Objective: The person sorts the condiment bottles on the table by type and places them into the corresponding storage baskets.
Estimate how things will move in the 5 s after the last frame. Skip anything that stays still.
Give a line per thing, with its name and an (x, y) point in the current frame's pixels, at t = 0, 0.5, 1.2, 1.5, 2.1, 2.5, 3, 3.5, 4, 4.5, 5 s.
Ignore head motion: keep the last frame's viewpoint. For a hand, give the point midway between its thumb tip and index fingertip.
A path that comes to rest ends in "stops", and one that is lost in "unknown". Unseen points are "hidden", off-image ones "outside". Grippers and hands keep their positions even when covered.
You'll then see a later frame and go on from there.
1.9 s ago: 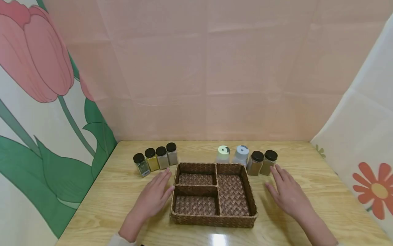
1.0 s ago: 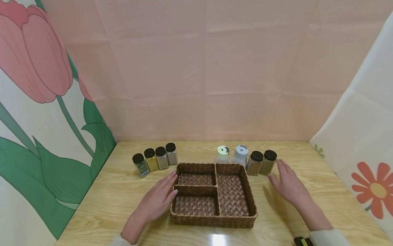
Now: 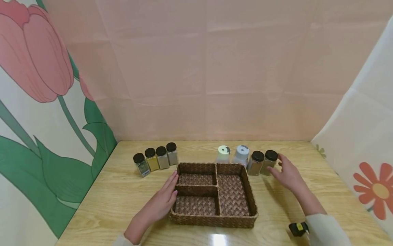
black-lidded jar of olive-colored spice: (269, 163) (269, 163) (270, 162) (272, 163) (275, 163) (275, 163) (273, 163) (270, 162) (267, 163) (262, 163) (257, 163)
right hand: (283, 159) (280, 158) (279, 159) (281, 159) (285, 159) (284, 159) (282, 159) (278, 159) (275, 159) (270, 159) (265, 159)

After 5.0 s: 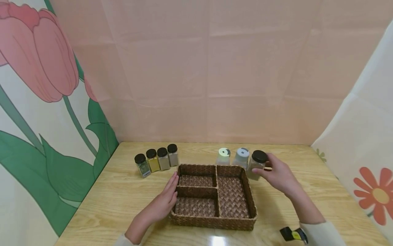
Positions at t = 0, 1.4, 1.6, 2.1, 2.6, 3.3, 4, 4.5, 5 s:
black-lidded jar of olive-colored spice: (257, 165) (240, 164) (238, 164) (234, 164) (227, 164) (217, 164) (207, 165) (200, 166) (194, 168)
right hand: (265, 162) (249, 161) (246, 161) (242, 162) (236, 161) (228, 159) (217, 159) (208, 165) (202, 167)

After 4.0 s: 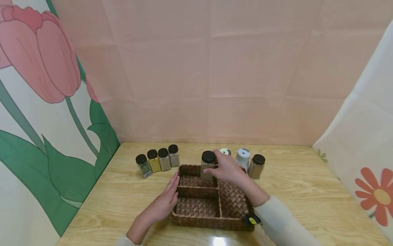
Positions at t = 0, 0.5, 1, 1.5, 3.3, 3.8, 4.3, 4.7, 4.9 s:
black-lidded jar of olive-colored spice: (208, 165) (200, 166) (194, 168) (189, 170) (185, 176) stops
right hand: (217, 160) (209, 165) (203, 168) (197, 169) (195, 178) unknown

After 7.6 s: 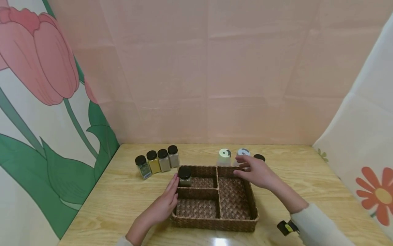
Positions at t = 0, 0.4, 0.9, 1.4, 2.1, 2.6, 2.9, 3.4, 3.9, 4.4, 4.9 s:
right hand: (244, 165) (249, 166) (253, 168) (257, 170) (264, 173) (268, 174) (271, 173) (273, 172) (274, 170) (273, 168) (271, 167)

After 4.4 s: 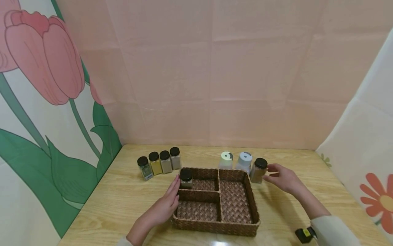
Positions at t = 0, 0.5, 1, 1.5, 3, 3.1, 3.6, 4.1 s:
right hand: (275, 172) (273, 171) (272, 169) (270, 168) (270, 166) (270, 166) (268, 163) (266, 161)

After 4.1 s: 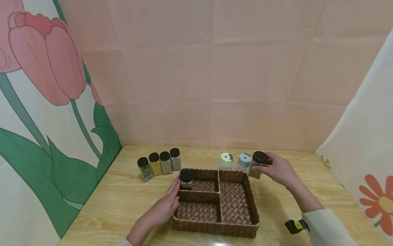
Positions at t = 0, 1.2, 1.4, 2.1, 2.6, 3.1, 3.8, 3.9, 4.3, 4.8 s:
black-lidded jar of brown spice: (257, 165) (247, 164) (245, 164) (239, 164) (234, 164) (230, 165) (223, 166) (222, 166) (218, 167) (213, 168)
right hand: (266, 162) (255, 160) (254, 160) (247, 161) (242, 162) (237, 162) (231, 163) (230, 163) (226, 166) (221, 168)

